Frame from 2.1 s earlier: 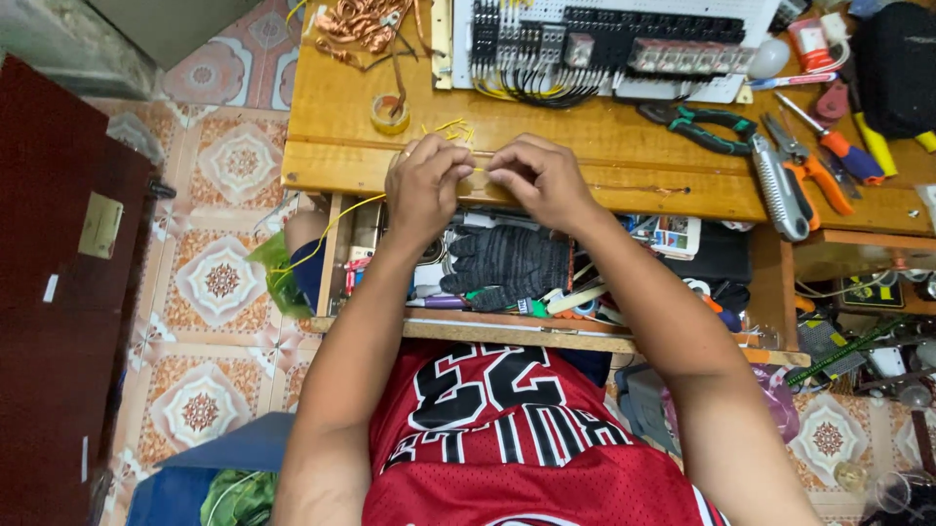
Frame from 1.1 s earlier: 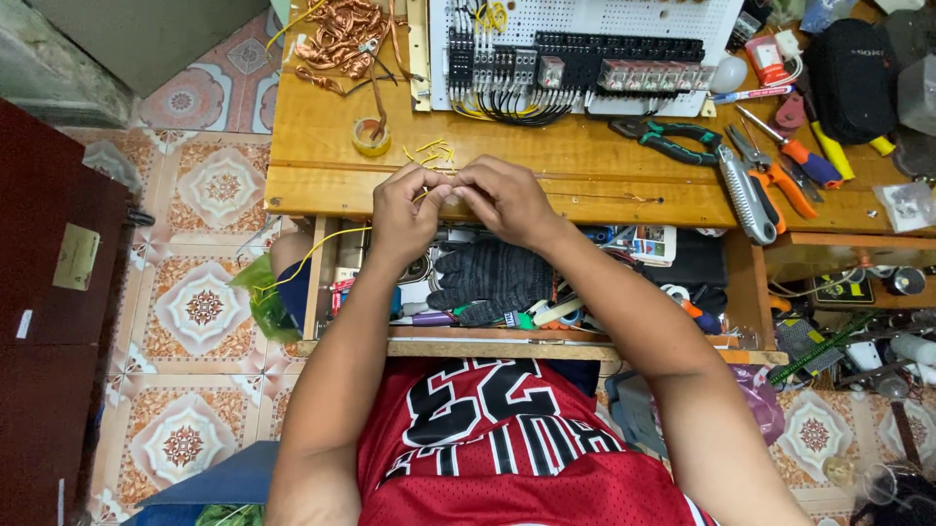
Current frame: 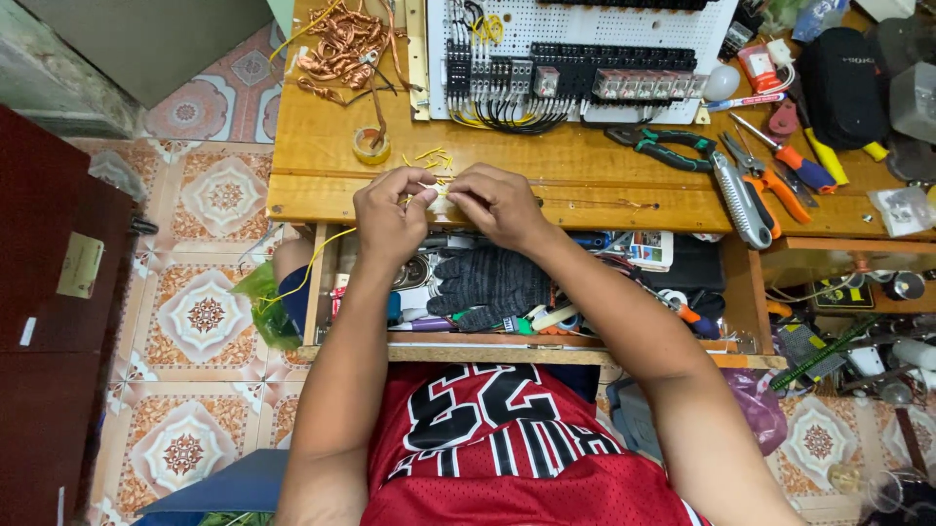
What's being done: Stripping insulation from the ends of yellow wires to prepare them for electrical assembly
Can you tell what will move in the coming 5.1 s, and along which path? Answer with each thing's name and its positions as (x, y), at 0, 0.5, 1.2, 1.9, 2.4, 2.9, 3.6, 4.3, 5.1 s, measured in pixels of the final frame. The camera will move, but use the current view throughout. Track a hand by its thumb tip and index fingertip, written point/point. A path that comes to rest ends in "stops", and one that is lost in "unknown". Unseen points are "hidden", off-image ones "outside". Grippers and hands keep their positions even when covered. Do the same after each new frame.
long yellow wire: (437, 183) (417, 181) (452, 183) (450, 194) (446, 192) (419, 172) (409, 174) (446, 209) (458, 177)
left hand: (435, 192)/(435, 186) (413, 193)/(421, 173) (448, 199)/(443, 199) (447, 195)/(449, 189) (442, 187)/(445, 185) (413, 174)/(414, 170) (393, 150)/(392, 152) (479, 215)/(460, 188) (441, 186)/(439, 187)
right hand: (454, 196)/(450, 194) (430, 190)/(422, 187) (473, 205)/(471, 203) (465, 202)/(467, 200) (457, 195)/(456, 196) (430, 182)/(430, 184) (432, 160)/(426, 145) (469, 224)/(480, 216) (481, 194)/(479, 186)

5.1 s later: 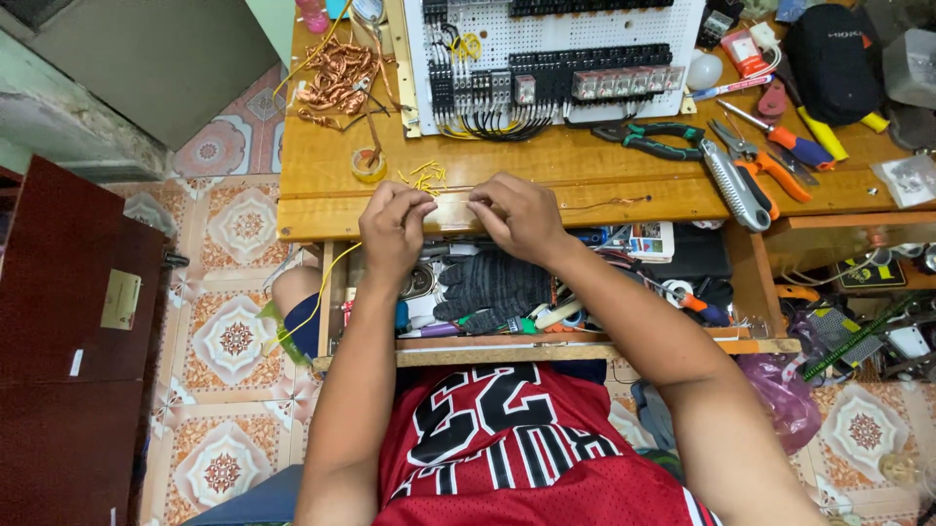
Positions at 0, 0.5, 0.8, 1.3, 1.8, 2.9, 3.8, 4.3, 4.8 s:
long yellow wire: (450, 191) (436, 203) (434, 219) (431, 223) (431, 222) (375, 221) (369, 223) (309, 229) (291, 233)
grey utility knife: (734, 186) (734, 186) (734, 186) (734, 186) (734, 186) (739, 176) (491, 188) (315, 237) (278, 239)
left hand: (435, 201)/(433, 202) (428, 215)/(428, 214) (424, 217)/(428, 220) (423, 225)/(430, 228) (424, 225)/(428, 231) (272, 231)/(270, 227) (280, 224)/(276, 221) (276, 230)/(280, 232) (270, 228)/(280, 234)
right hand: (474, 206)/(472, 198) (451, 210)/(447, 208) (449, 217)/(444, 218) (438, 220)/(437, 218) (437, 221)/(432, 221) (728, 189)/(747, 161) (506, 200)/(484, 165) (334, 238)/(329, 228) (303, 235)/(292, 227)

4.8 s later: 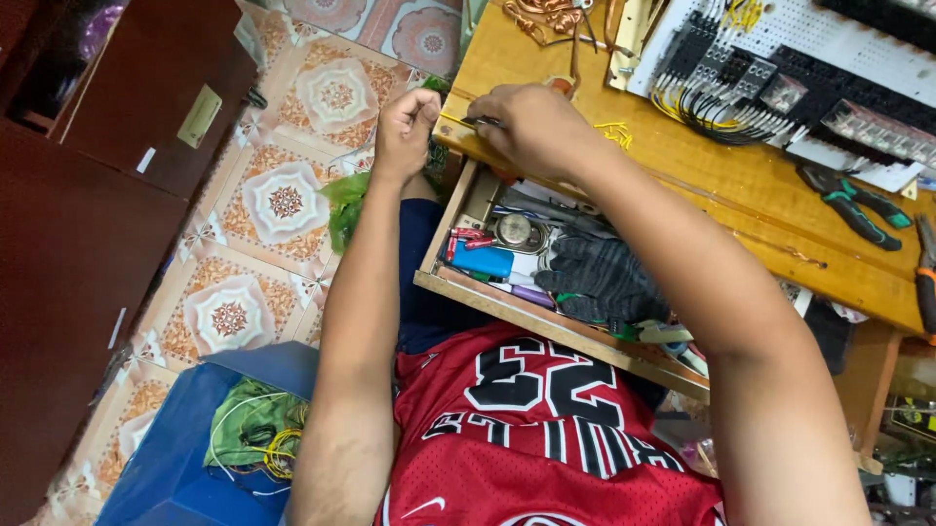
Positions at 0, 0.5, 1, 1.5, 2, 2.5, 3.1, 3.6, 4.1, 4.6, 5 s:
grey utility knife: (486, 121) (460, 107) (458, 110) (518, 124) (574, 138) (578, 140) (481, 116) (465, 108) (467, 107) (588, 136) (587, 139)
right hand: (489, 129)/(477, 114) (473, 114)/(461, 103) (472, 116)/(470, 114) (467, 113)/(472, 114) (477, 107)/(481, 112) (481, 109)/(480, 112) (487, 121)/(477, 112) (480, 116)/(478, 113) (475, 115)/(475, 112) (478, 114)/(482, 115) (481, 110)/(486, 113)

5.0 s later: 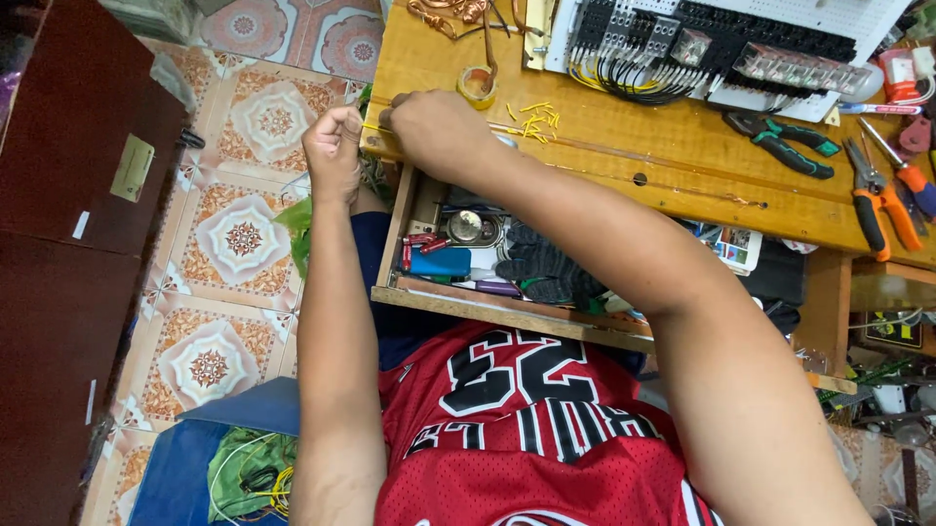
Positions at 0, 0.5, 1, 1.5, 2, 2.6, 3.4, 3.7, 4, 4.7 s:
grey utility knife: (505, 140) (511, 145) (513, 151) (523, 156) hidden hidden hidden hidden hidden hidden
right hand: (399, 127)/(406, 129) (399, 136)/(399, 132) (406, 137)/(413, 138) (415, 141)/(419, 139) (419, 136)/(420, 131) (412, 133)/(415, 133) (413, 134)/(425, 135) stops

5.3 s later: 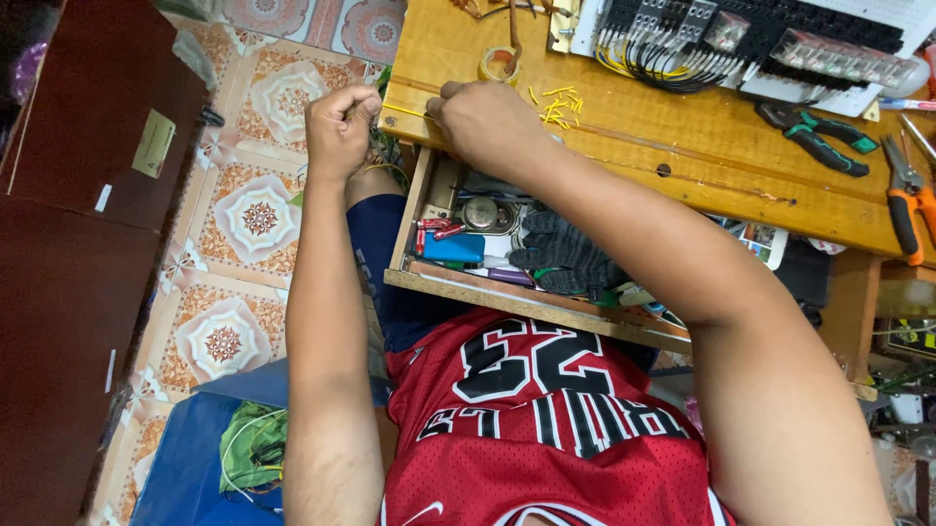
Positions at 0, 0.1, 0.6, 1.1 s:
right hand: (444, 119)/(446, 113) (450, 115)/(453, 114) (466, 116)/(461, 117) (444, 124)/(449, 116)

